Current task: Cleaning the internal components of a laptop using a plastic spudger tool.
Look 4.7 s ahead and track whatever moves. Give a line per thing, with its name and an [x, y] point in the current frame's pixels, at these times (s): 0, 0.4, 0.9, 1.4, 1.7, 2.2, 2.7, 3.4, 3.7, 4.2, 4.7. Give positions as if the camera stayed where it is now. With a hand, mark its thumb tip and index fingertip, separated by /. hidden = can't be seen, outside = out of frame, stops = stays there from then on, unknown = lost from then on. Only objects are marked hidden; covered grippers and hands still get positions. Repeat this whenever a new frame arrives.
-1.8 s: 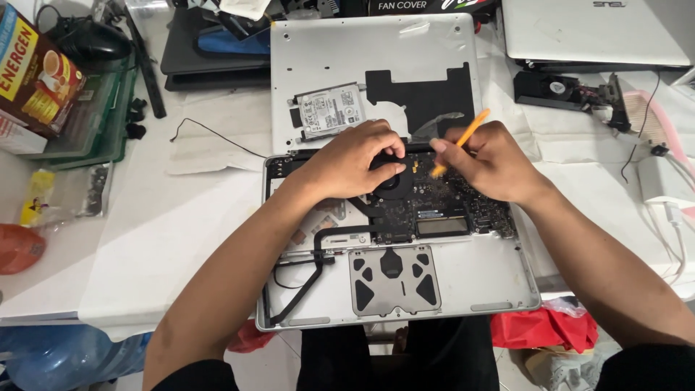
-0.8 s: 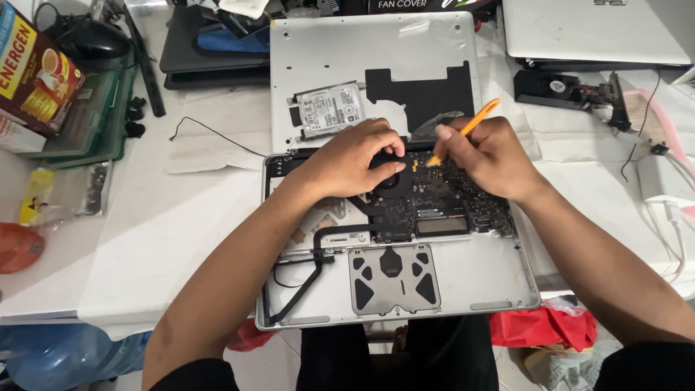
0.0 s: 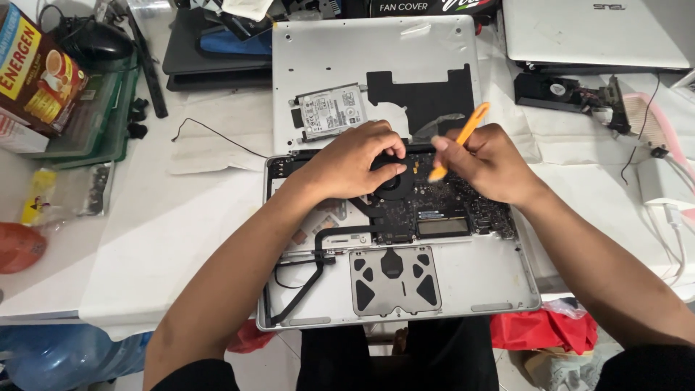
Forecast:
right hand: [434, 140]/[441, 176] [436, 136]/[440, 169] [437, 140]/[437, 169] [432, 145]/[434, 176] [431, 156]/[434, 182] [430, 148]/[436, 175] stops

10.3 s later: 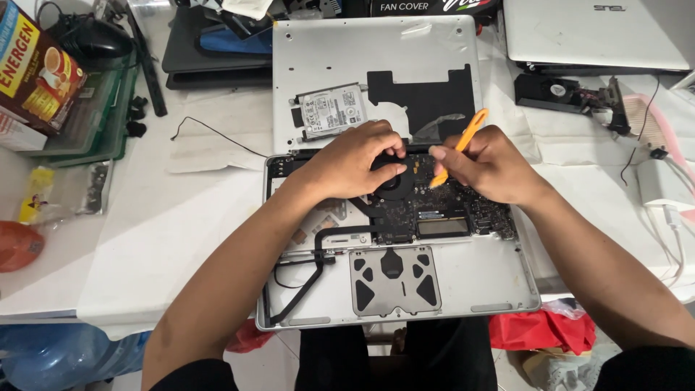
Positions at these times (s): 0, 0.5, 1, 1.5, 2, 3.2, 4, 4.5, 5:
right hand: [433, 152]/[444, 184] [433, 149]/[437, 178] [433, 145]/[443, 179] [434, 139]/[444, 173] [431, 152]/[438, 183] [435, 144]/[440, 169] [436, 144]/[443, 173] [439, 145]/[445, 169] [430, 152]/[436, 176]

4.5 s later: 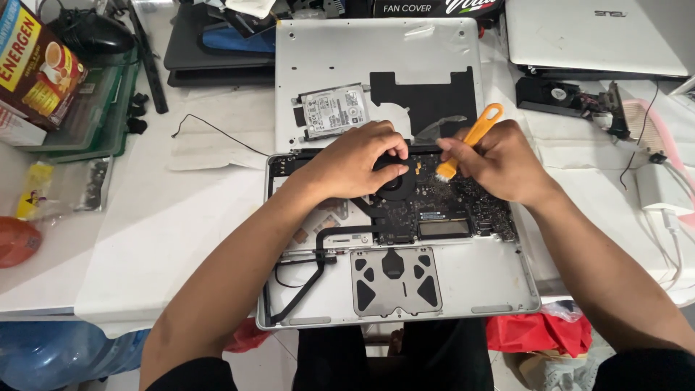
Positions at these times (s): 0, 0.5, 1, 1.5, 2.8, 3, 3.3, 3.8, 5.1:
right hand: [442, 146]/[447, 170] [434, 152]/[438, 176] [451, 134]/[449, 157] [440, 146]/[443, 169] [438, 155]/[439, 175] [436, 158]/[439, 180] [442, 158]/[442, 176] [441, 157]/[439, 164] [443, 152]/[441, 165]

